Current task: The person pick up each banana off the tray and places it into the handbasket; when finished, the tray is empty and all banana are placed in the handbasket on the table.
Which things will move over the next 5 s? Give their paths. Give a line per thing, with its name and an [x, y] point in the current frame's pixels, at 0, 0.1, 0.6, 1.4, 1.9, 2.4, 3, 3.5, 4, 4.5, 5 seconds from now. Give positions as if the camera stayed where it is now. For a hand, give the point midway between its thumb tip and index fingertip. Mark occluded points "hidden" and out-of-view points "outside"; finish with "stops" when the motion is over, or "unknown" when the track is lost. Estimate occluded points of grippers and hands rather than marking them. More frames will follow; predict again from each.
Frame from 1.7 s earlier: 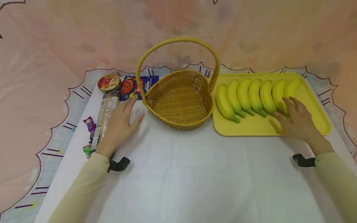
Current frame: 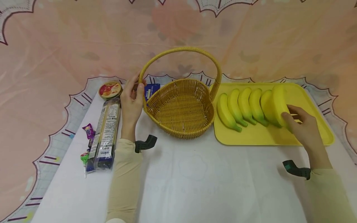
yellow banana: [281, 105] [274, 107] [237, 111] [199, 108] [175, 107] [165, 112] [167, 116] stops
right hand: [281, 110] [275, 112] [242, 120] [202, 114] [175, 110] [164, 118] [192, 108] [244, 97] [282, 98] [279, 104] [281, 98]

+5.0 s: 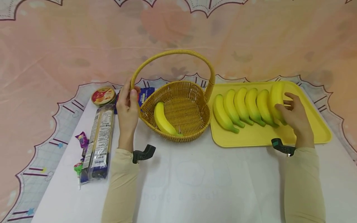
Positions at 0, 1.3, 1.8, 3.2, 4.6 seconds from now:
yellow banana: [277, 102] [212, 117] [188, 110] [173, 117] [173, 117]
right hand: [276, 97] [217, 122] [187, 113] [202, 103] [264, 105]

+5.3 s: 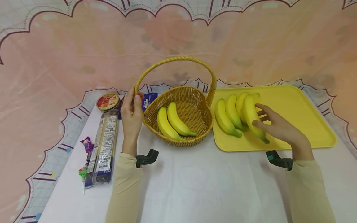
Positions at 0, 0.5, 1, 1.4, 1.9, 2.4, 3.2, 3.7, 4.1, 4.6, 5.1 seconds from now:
yellow banana: [252, 116] [227, 119] [207, 118] [193, 109] [183, 111] [182, 112] [184, 115] stops
yellow banana: [256, 97] [256, 97] [256, 97] [256, 97] [256, 97] [256, 97] [256, 97] [256, 97] [252, 105] [252, 109] [230, 118]
right hand: [250, 112] [227, 121] [207, 118] [189, 106] [181, 111] [182, 111] [240, 106] [254, 105] [251, 107] [251, 110] [232, 124]

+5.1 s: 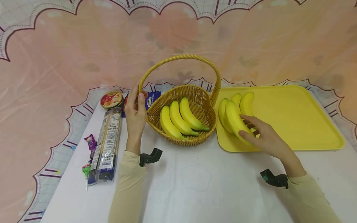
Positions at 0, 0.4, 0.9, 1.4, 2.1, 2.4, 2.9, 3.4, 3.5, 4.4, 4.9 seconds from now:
yellow banana: [236, 122] [213, 126] [181, 116] [162, 117] [164, 121] stops
yellow banana: [246, 105] [246, 105] [246, 105] [246, 105] [246, 105] [246, 105] [247, 110] [239, 123] [235, 126] [176, 114] [175, 116]
right hand: [236, 124] [212, 127] [179, 116] [159, 119] [216, 106] [239, 102] [245, 107] [238, 125] [234, 128] [174, 114] [184, 110]

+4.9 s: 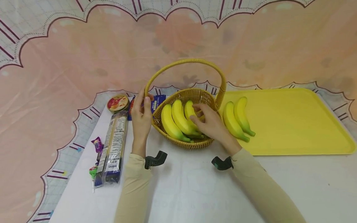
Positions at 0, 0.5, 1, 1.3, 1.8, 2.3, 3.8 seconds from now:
yellow banana: [240, 115] [240, 109] [243, 118] [243, 123] [210, 120] [191, 113] [190, 113]
right hand: [189, 112] [236, 111] [244, 121] [244, 129] [214, 125] [190, 115] [231, 132]

